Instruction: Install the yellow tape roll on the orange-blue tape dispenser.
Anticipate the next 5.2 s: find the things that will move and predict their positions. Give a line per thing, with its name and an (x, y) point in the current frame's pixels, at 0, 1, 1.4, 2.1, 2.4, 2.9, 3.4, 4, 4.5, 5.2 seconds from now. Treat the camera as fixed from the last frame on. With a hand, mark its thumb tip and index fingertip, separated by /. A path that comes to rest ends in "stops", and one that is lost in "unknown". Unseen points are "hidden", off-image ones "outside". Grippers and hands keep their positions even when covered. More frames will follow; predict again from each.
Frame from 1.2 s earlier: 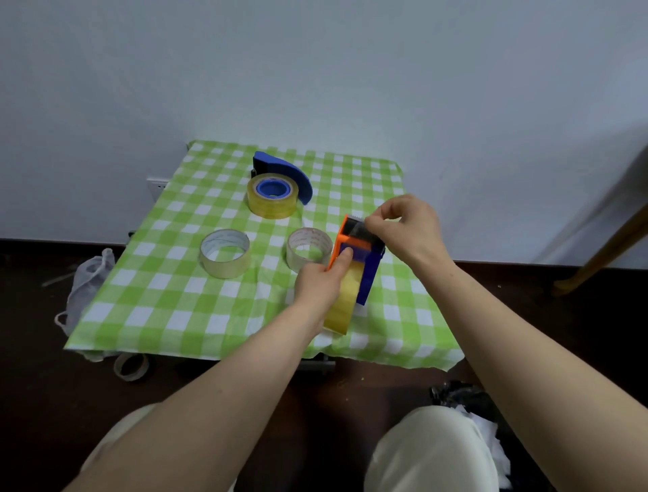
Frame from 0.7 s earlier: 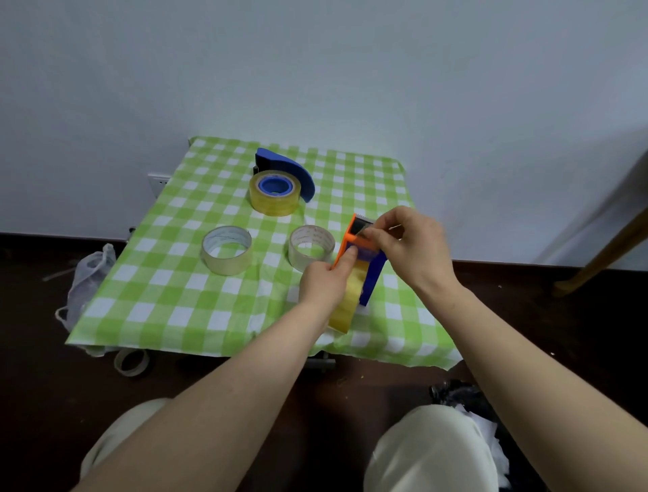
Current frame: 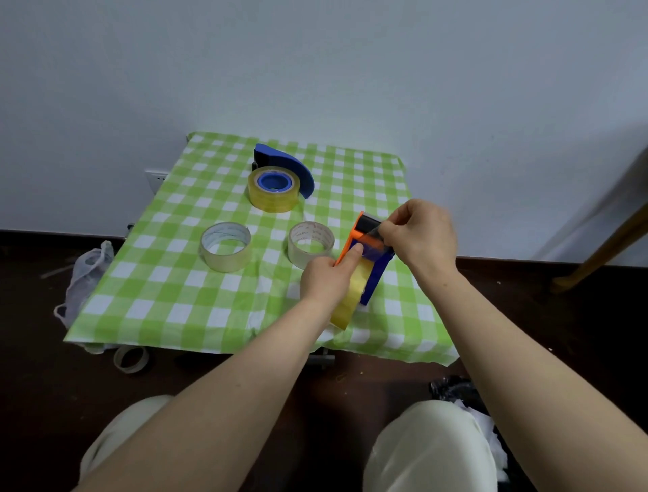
orange-blue tape dispenser with yellow roll: (358, 270) (365, 270) (365, 269) (365, 263) (361, 259) (369, 259) stops
left hand: (360, 241)/(336, 274) (360, 238)/(345, 271) (358, 233)/(346, 271) (379, 255)/(371, 279) (371, 252)/(368, 271) (377, 251)/(373, 273) (373, 250)/(371, 269) (371, 252)/(370, 268) stops
right hand: (384, 226)/(385, 225) (380, 212)/(382, 214) (377, 204)/(383, 209) (383, 200)/(387, 204) (369, 206)/(375, 212) (390, 191)/(393, 196) (392, 182)/(397, 187) (383, 200)/(397, 202) (379, 240)/(370, 233) (378, 202)/(373, 215)

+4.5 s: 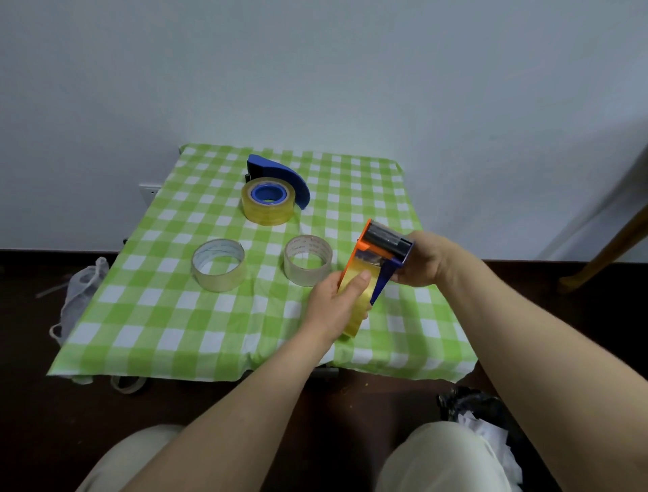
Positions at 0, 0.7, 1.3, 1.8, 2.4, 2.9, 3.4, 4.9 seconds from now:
orange-blue tape dispenser with yellow roll: (370, 272) (366, 273) (367, 273) (368, 271) (367, 272) (366, 231) (347, 199) (342, 185)
left hand: (369, 273)/(368, 286) (366, 269)/(368, 285) (367, 268)/(369, 281) (366, 266)/(372, 278) (366, 264)/(371, 280) (358, 215)/(384, 237) (324, 177)/(356, 201) (240, 186)/(249, 202)
right hand: (379, 253)/(369, 246) (375, 215)/(371, 228) (384, 217)/(379, 231) (380, 220)/(374, 230) (379, 217)/(381, 233) (374, 262)/(375, 252) (353, 240)/(354, 224) (310, 219)/(318, 217)

